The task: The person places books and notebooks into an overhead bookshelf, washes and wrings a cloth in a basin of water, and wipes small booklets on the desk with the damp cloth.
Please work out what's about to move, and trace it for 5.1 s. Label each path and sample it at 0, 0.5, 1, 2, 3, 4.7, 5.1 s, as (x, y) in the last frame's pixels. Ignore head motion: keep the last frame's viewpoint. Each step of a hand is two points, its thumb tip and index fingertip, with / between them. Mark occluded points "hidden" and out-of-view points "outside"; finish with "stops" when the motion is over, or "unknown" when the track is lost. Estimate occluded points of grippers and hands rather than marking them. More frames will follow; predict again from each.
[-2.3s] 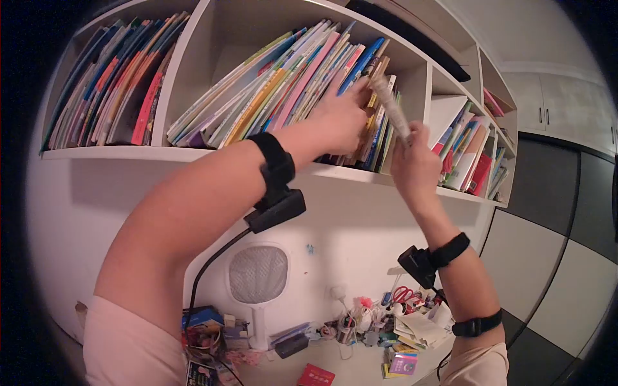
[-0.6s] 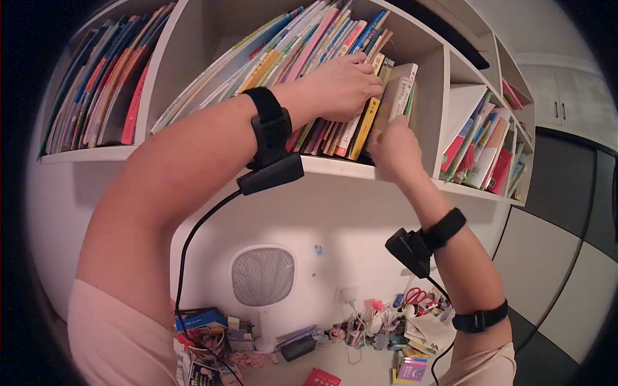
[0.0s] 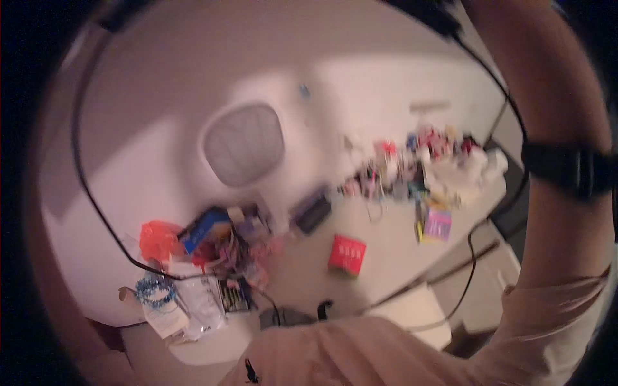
red dictionary: (347, 255) (347, 255) (351, 257) (329, 278) (329, 278) hidden (338, 249)

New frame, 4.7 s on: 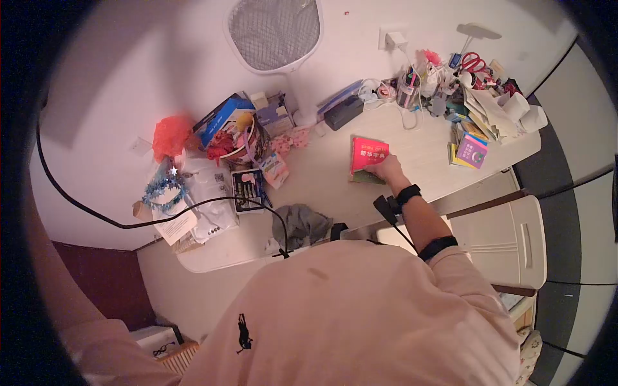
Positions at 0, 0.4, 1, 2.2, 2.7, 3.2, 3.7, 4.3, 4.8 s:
red dictionary: hidden (363, 159) hidden (256, 155) (279, 105) (261, 126) (243, 116) (248, 96) (233, 98)
gray cloth: (301, 226) (301, 226) hidden (289, 229) (228, 123) (282, 74) (283, 59) (257, 49) (269, 130)

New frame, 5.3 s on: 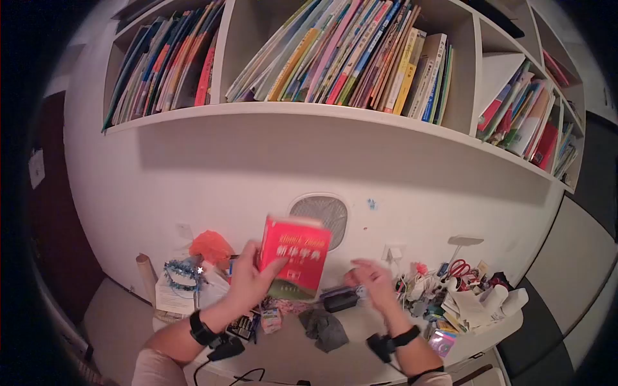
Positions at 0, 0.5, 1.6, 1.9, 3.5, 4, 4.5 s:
beige book with white spine: (425, 73) (425, 73) (429, 54) (422, 53) hidden hidden (409, 63)
row of thin colorful books: (333, 56) (333, 56) (347, 44) (338, 45) hidden hidden (376, 85)
red dictionary: (294, 259) (520, 115) (480, 83) (473, 81) hidden hidden (437, 87)
left hand: (282, 258)/(269, 248) (497, 132)/(505, 104) (427, 105)/(425, 104) (414, 99)/(424, 100) unknown
right hand: (353, 274)/(352, 260) (508, 120)/(495, 115) (479, 77)/(493, 79) (478, 70)/(493, 77) unknown

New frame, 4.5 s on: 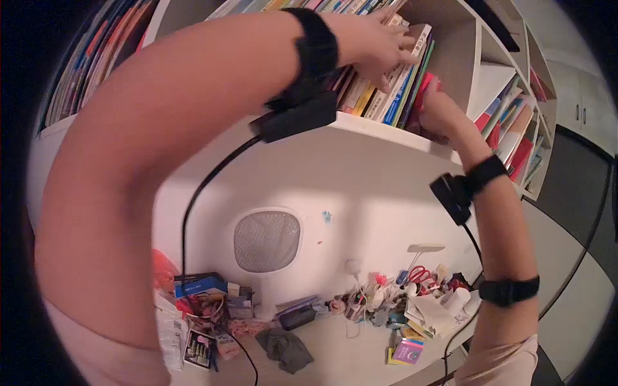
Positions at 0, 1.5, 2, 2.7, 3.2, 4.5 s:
purple booklet: (408, 352) (416, 351) (402, 352) (349, 370) (349, 370) (301, 376)
pink booklet: hidden (412, 346) (395, 349) (331, 364) stops
blue booklet: hidden (413, 343) (396, 346) (343, 358) stops
yellow booklet: (392, 357) (395, 357) (376, 359) (339, 377) stops
handwritten paper sheets: (429, 314) (429, 314) (429, 314) (428, 321) (425, 329) (421, 323)
left hand: (378, 80)/(415, 52) (311, 123)/(325, 40) (337, 341)/(321, 235) (337, 327)/(321, 226) (340, 172)/(346, 96) outside/(320, 379)
right hand: (424, 108)/(439, 83) (409, 349)/(425, 344) (391, 350)/(397, 345) (418, 342)/(433, 345) (405, 342)/(408, 342) (428, 340)/(421, 346)

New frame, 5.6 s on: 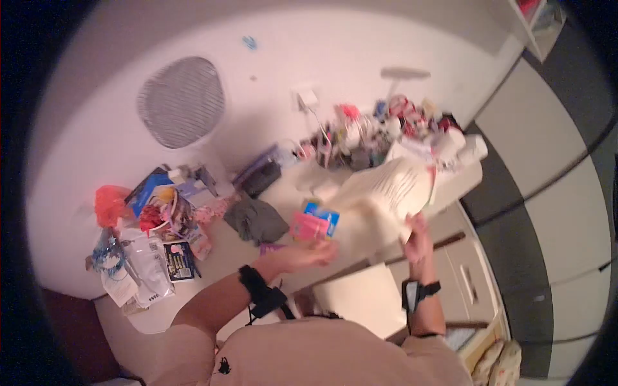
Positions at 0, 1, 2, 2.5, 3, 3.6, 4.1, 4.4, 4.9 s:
handwritten paper sheets: (388, 190) (141, 147) hidden hidden hidden hidden hidden hidden hidden
left hand: (330, 250)/(335, 244) (72, 242)/(80, 197) unknown
right hand: (406, 216)/(408, 202) (293, 183)/(288, 124) unknown

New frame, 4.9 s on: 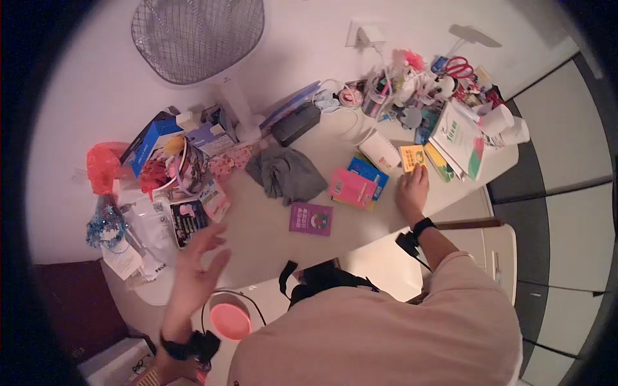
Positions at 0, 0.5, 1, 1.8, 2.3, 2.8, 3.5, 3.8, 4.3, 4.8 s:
gray cloth: (286, 174) (286, 174) (286, 174) (286, 174) (267, 180) (290, 144) (247, 352) (245, 375) (238, 354) (229, 328)
purple booklet: (311, 219) (314, 219) (323, 218) (271, 242) (263, 255) (256, 263) (275, 328) hidden hidden hidden
pink booklet: (351, 187) (351, 187) (351, 187) (290, 226) (280, 240) (276, 249) (290, 322) hidden hidden hidden
blue booklet: (370, 175) (370, 175) (370, 175) (315, 231) (297, 225) (297, 225) (297, 225) hidden hidden hidden
yellow booklet: (367, 205) (367, 205) (367, 205) (320, 232) (312, 238) (312, 238) (312, 238) hidden hidden hidden
small orange booklet: (412, 157) (409, 146) (409, 160) (348, 195) (359, 200) (359, 200) (359, 200) hidden hidden hidden
small white spiral notebook: (380, 151) (380, 151) (380, 151) (325, 199) (324, 204) (324, 204) (324, 204) hidden hidden hidden
left hand: (225, 253)/(221, 226) (312, 233)/(302, 208) (339, 232)/(321, 212) (291, 238)/(263, 231) (278, 244)/(240, 249) (266, 246)/(231, 255) (258, 353)/(245, 340) (256, 382)/(250, 376) (240, 367)/(235, 362) (225, 342)/(228, 339)
right hand: (407, 175)/(420, 163) (404, 174)/(412, 155) (405, 181)/(417, 156) (350, 216)/(338, 189) (282, 190)/(274, 177) (315, 138)/(303, 128) (240, 382)/(229, 375) outside/(204, 385) (221, 347)/(213, 354) (220, 319)/(214, 321)

